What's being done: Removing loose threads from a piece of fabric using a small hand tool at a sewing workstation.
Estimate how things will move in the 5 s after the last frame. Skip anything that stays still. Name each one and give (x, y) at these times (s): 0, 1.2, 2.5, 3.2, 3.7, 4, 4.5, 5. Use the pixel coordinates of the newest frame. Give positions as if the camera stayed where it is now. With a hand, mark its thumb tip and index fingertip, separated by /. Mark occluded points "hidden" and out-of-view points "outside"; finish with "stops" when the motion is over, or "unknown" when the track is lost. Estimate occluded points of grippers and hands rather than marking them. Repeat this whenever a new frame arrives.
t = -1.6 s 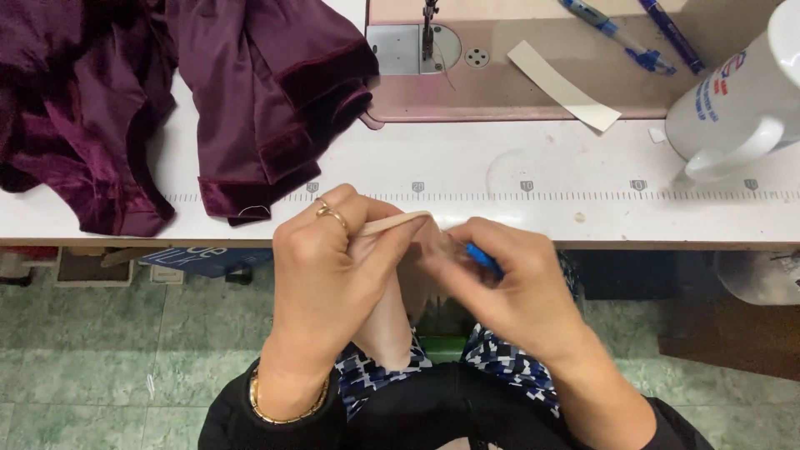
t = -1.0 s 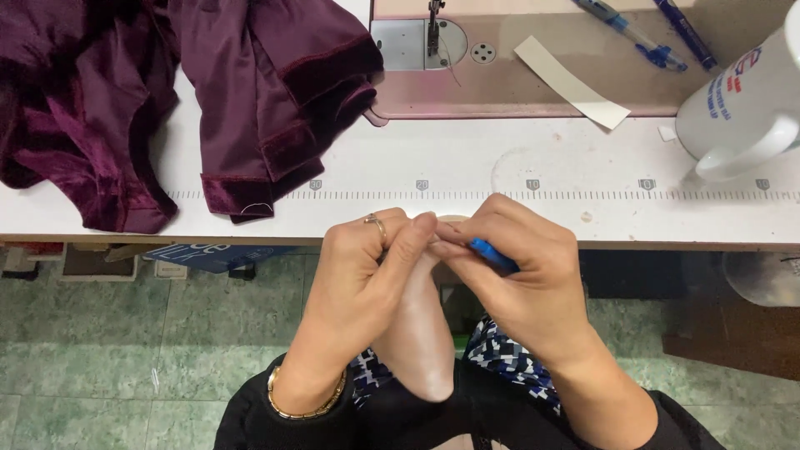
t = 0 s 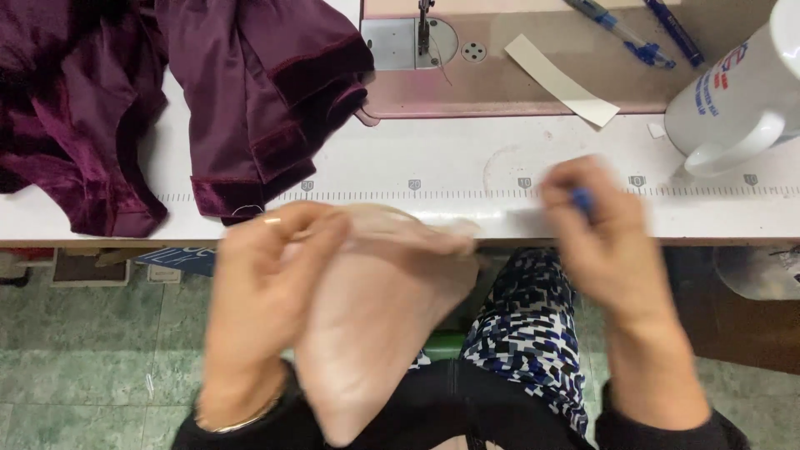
pale pink satin fabric piece: (375, 310) (413, 308) (379, 304) (421, 302) (433, 300) (423, 313) (402, 295) (427, 317)
blue seam ripper: (581, 200) (498, 253) (479, 247) (493, 242) (557, 204) (497, 251) (534, 208) (501, 233)
left hand: (354, 225)/(366, 235) (395, 261)/(407, 284) (377, 239)/(386, 233) (428, 219)/(442, 242) (429, 225)/(437, 244) (427, 230)/(444, 233) (396, 246)/(431, 234) (419, 236)/(437, 235)
right hand: (544, 202)/(538, 203) (442, 257)/(431, 236) (437, 265)/(437, 237) (440, 241)/(435, 217) (496, 197)/(503, 204) (486, 245)/(471, 234) (489, 211)/(463, 197) (450, 272)/(438, 249)

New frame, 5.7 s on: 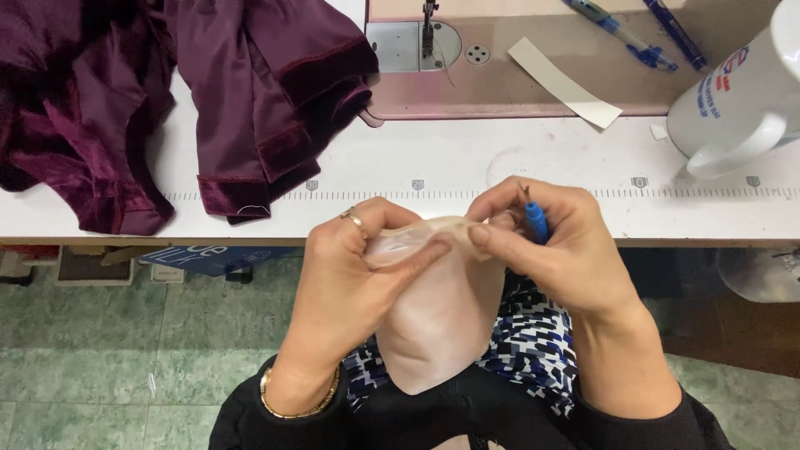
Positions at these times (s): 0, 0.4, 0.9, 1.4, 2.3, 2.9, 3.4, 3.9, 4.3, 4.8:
pale pink satin fabric piece: (438, 306) (428, 306) (427, 304) (435, 294) (427, 301) (427, 302) (420, 305) (431, 287) (421, 290) (441, 304)
blue seam ripper: (535, 219) (526, 227) (528, 226) (527, 203) (495, 251) (536, 213) (515, 234) (514, 205) (537, 205) (495, 227)
left hand: (444, 244)/(427, 240) (455, 245)/(446, 237) (436, 242)/(431, 250) (430, 235)/(422, 247) (432, 233)/(408, 266) (445, 240)/(408, 273) (413, 248)/(412, 278) (371, 232)/(371, 261) (422, 230)/(414, 207) (428, 222)/(434, 237)
right hand: (471, 231)/(472, 225) (461, 240)/(454, 222) (467, 233)/(466, 234) (518, 208)/(475, 192) (456, 254)/(433, 224) (499, 220)/(486, 197) (458, 253)/(464, 251) (512, 214)/(506, 201) (505, 205)/(515, 211) (453, 233)/(453, 232)

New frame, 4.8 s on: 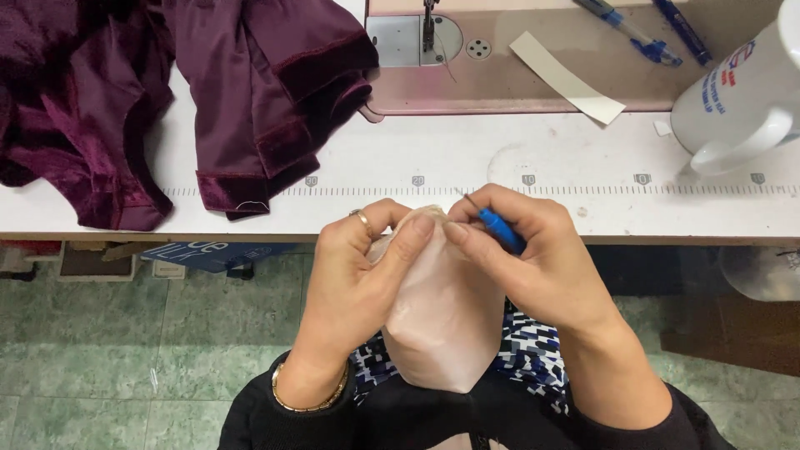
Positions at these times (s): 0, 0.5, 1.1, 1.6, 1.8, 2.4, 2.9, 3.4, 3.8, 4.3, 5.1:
pale pink satin fabric piece: (440, 302) (434, 297) (435, 298) (436, 300) (439, 300) (439, 300) (442, 300) (465, 271) (457, 282) stops
blue seam ripper: (495, 225) (474, 233) (462, 231) (497, 221) (511, 217) (554, 204) (509, 231) (524, 213) (498, 238) (496, 248) (529, 221)
left hand: (427, 220)/(434, 235) (413, 212)/(428, 219) (412, 215)/(425, 220) (418, 217)/(431, 225) (419, 219)/(435, 229) (416, 221)/(426, 233) (414, 217)/(429, 226) (436, 246)/(435, 258) (449, 245)/(451, 238) (457, 257)/(456, 254) (453, 235)/(427, 235)
right hand: (453, 231)/(453, 230) (477, 234)/(445, 208) (461, 243)/(440, 209) (461, 236)/(438, 211) (465, 229)/(442, 216) (506, 190)/(511, 196) (470, 229)/(463, 212) (479, 207)/(483, 206) (449, 243)/(447, 235) (451, 251)/(447, 230) (488, 217)/(488, 230)

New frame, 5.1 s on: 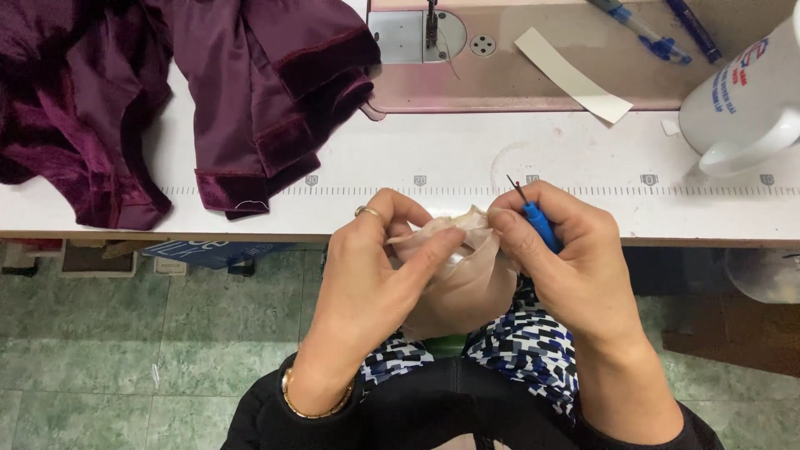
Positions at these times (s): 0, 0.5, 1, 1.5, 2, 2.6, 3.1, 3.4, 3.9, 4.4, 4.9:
pale pink satin fabric piece: (460, 278) (457, 270) (449, 277) (451, 278) (447, 269) (449, 267) (448, 267) (444, 271) (439, 272) stops
blue seam ripper: (536, 220) hidden hidden hidden (519, 283) (520, 287) (514, 287) hidden hidden hidden hidden
left hand: (458, 234)/(431, 234) (437, 219)/(432, 241) (440, 224)/(436, 242) (448, 236)/(445, 235) (439, 224)/(447, 230) stops
right hand: (494, 216)/(494, 229) (506, 243)/(465, 221) (481, 251)/(447, 219) (477, 253)/(449, 221) (476, 254)/(457, 216) (474, 254)/(458, 215) (472, 255)/(456, 217) (469, 257)/(456, 223) (468, 260)/(454, 227) stops

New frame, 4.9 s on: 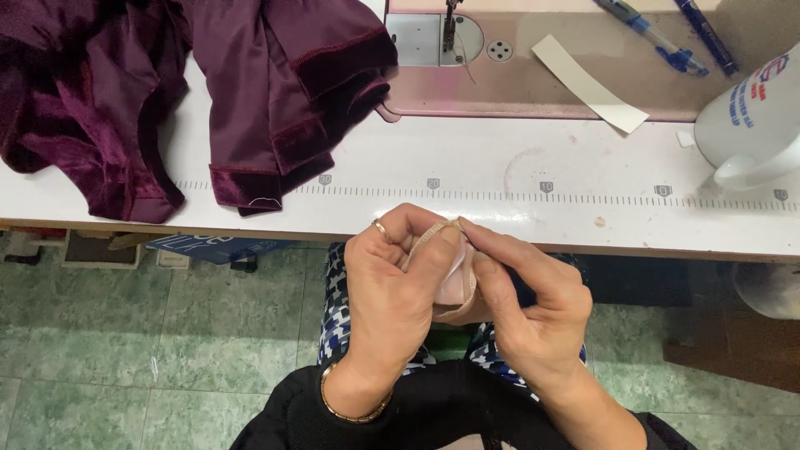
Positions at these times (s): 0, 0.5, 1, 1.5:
pale pink satin fabric piece: (454, 276) (472, 282) (480, 279) (497, 271)
blue seam ripper: hidden hidden (537, 242) (564, 222)
left hand: (455, 229)/(457, 250) (475, 242)/(470, 264) (487, 219)/(497, 225) (484, 215)/(490, 230)
right hand: (482, 259)/(468, 233) (488, 247)/(480, 237) (482, 243)/(494, 227) (513, 217)/(506, 229)

